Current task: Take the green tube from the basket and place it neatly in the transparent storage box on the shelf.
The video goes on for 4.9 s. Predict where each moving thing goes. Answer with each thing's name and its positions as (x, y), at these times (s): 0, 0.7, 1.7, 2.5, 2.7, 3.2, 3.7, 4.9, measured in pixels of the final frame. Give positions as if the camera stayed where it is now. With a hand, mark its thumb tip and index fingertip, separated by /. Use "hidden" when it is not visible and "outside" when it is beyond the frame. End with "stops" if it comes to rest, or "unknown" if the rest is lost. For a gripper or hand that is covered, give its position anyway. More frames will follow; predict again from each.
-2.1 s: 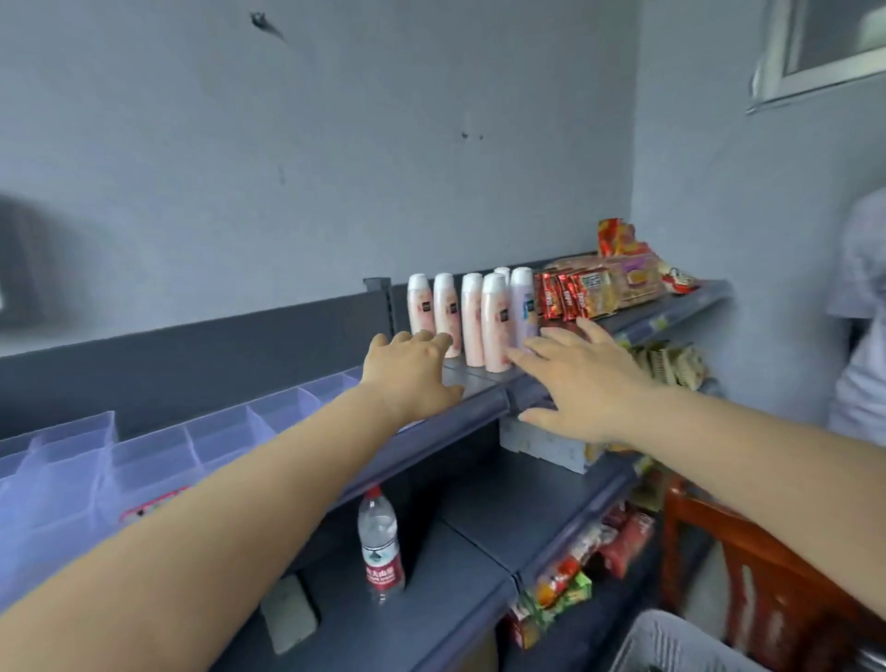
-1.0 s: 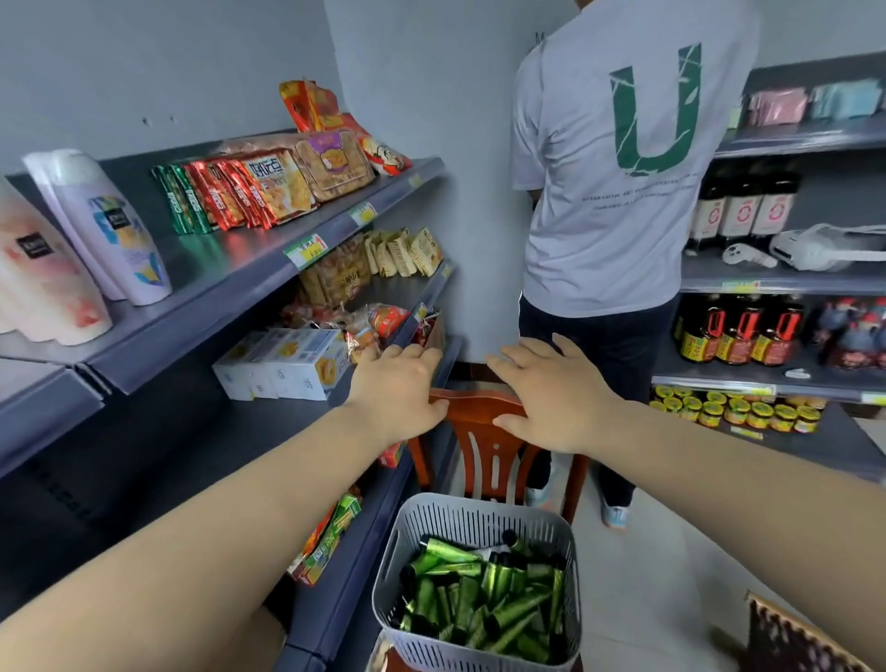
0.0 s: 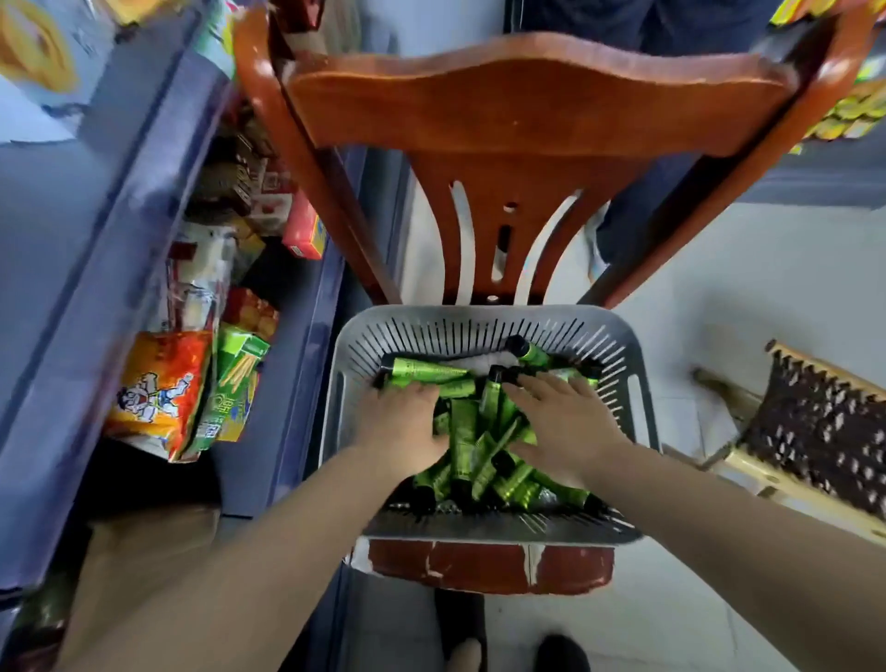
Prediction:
green tube with black cap: (464, 441) (464, 441) (474, 440) (453, 425) (439, 415) hidden hidden hidden
green tube with black cap: hidden (506, 448) (524, 445) (521, 417) (509, 411) hidden hidden hidden
left hand: (451, 425)/(439, 383) (480, 447)/(464, 401) (482, 431)/(484, 427) (468, 407)/(464, 402) (461, 390)/(454, 383) unknown
right hand: (503, 438)/(499, 371) (511, 451)/(497, 418) (530, 428)/(535, 426) (524, 392)/(549, 386) (501, 387)/(520, 364) unknown

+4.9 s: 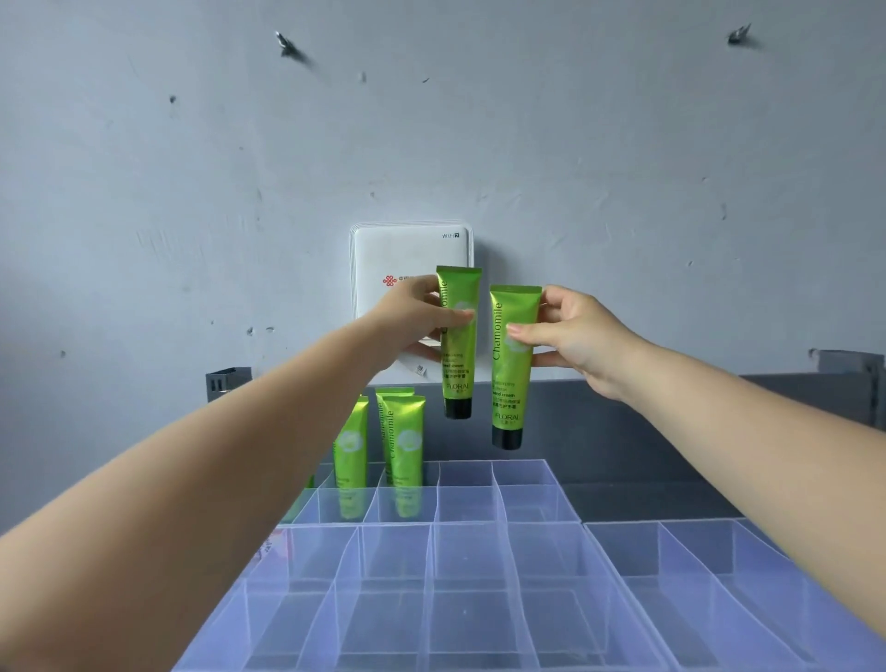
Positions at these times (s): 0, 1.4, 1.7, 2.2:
green tube with black cap: (458, 339) (443, 436) stops
green tube with black cap: (511, 363) (467, 449) stops
left hand: (473, 318)/(467, 308) (450, 415)/(448, 402) (450, 413)/(449, 407) (484, 348)/(480, 328)
right hand: (504, 329)/(507, 309) (469, 429)/(467, 412) (469, 431)/(471, 415) (521, 384)/(522, 345)

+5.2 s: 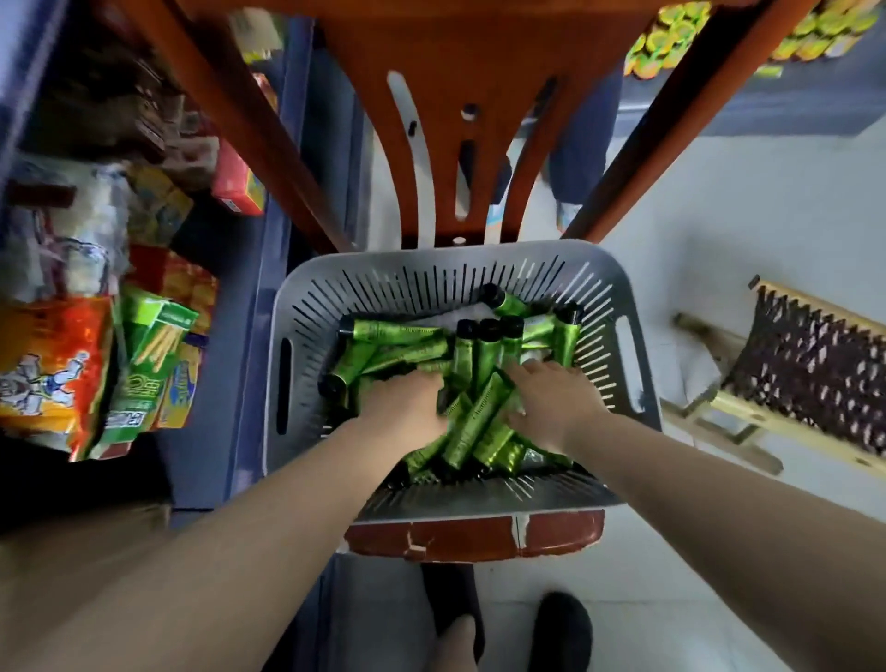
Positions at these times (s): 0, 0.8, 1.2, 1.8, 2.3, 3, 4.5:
green tube with black cap: (440, 432) (439, 430) (429, 424) (356, 440) hidden hidden hidden
green tube with black cap: (476, 418) (463, 432) (456, 434) (486, 392) hidden hidden hidden
left hand: (448, 413)/(439, 383) (450, 418)/(449, 393) (441, 410)/(433, 379) (358, 379)/(329, 350) unknown
right hand: (498, 408)/(503, 361) (480, 403)/(494, 372) (465, 396)/(477, 385) (496, 255)/(495, 260) unknown

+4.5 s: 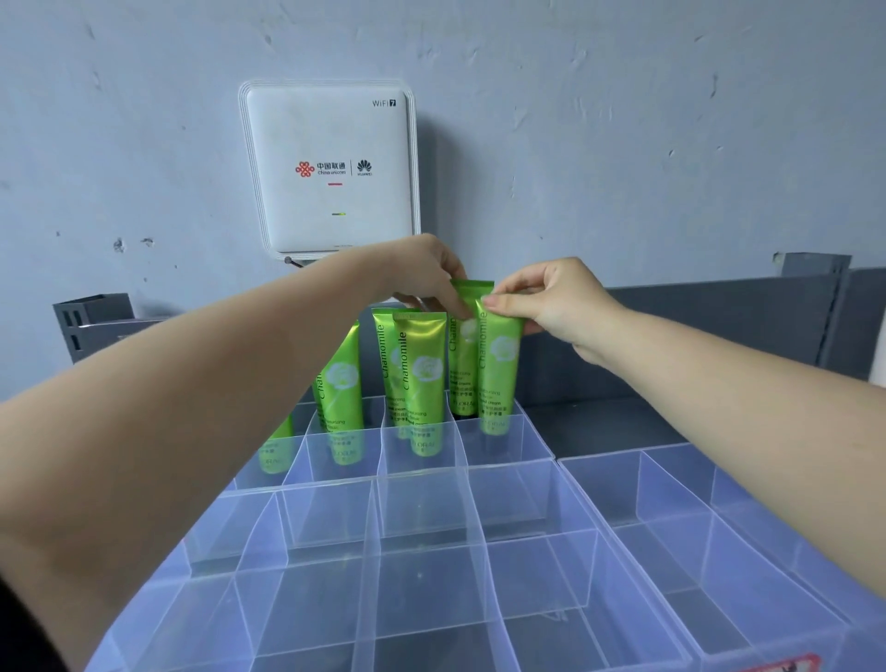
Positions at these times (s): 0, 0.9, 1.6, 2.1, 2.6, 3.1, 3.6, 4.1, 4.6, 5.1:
green tube with black cap: (498, 367) (493, 388) stops
left hand: (468, 321)/(466, 302) (497, 262)/(502, 231) outside unknown
right hand: (478, 305)/(490, 301) (573, 300)/(573, 276) outside unknown

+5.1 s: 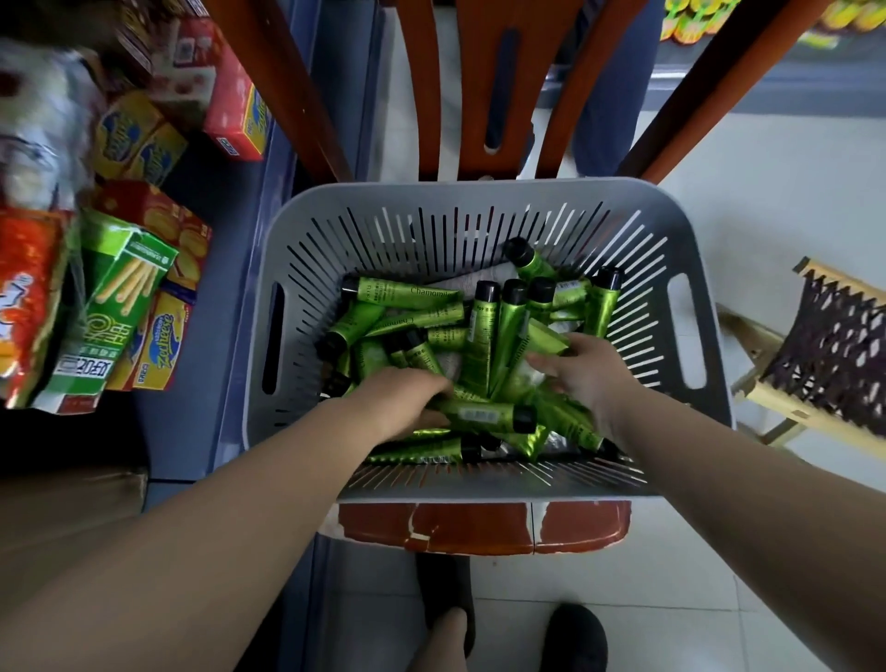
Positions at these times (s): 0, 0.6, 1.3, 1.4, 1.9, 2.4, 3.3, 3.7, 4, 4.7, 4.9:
green tube with black cap: (475, 414) (495, 426) hidden hidden hidden hidden hidden hidden hidden hidden hidden
green tube with black cap: (526, 367) (648, 330) hidden hidden hidden hidden hidden hidden hidden hidden hidden
left hand: (449, 419)/(453, 399) (475, 417)/(463, 374) unknown
right hand: (526, 355)/(546, 339) (639, 276)/(643, 272) unknown

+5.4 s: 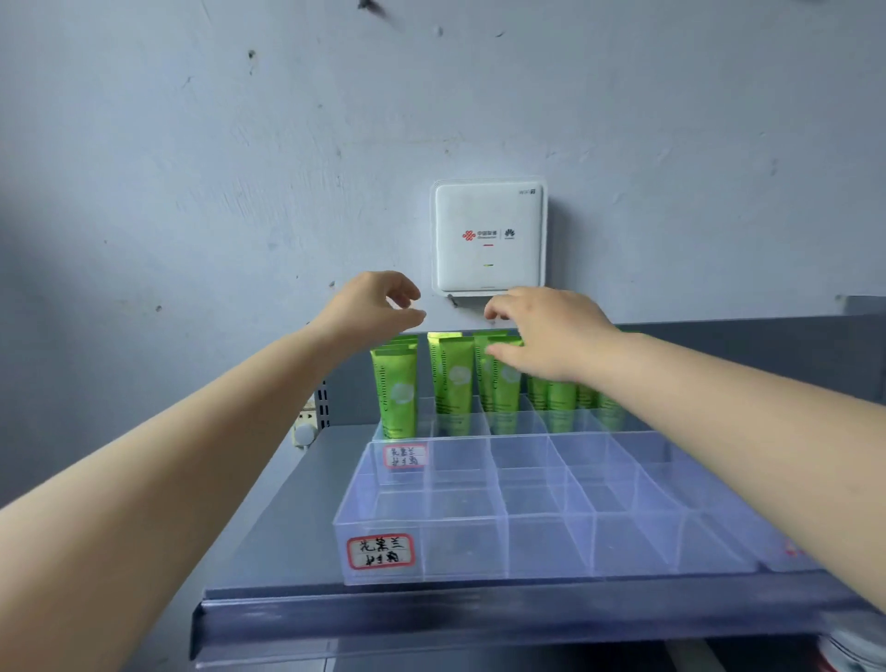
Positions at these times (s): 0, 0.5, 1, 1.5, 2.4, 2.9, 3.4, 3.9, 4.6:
left hand: (422, 310)/(419, 296) (724, 376)/(710, 325) outside outside outside outside outside outside outside
right hand: (481, 339)/(483, 308) (828, 408)/(806, 346) outside unknown

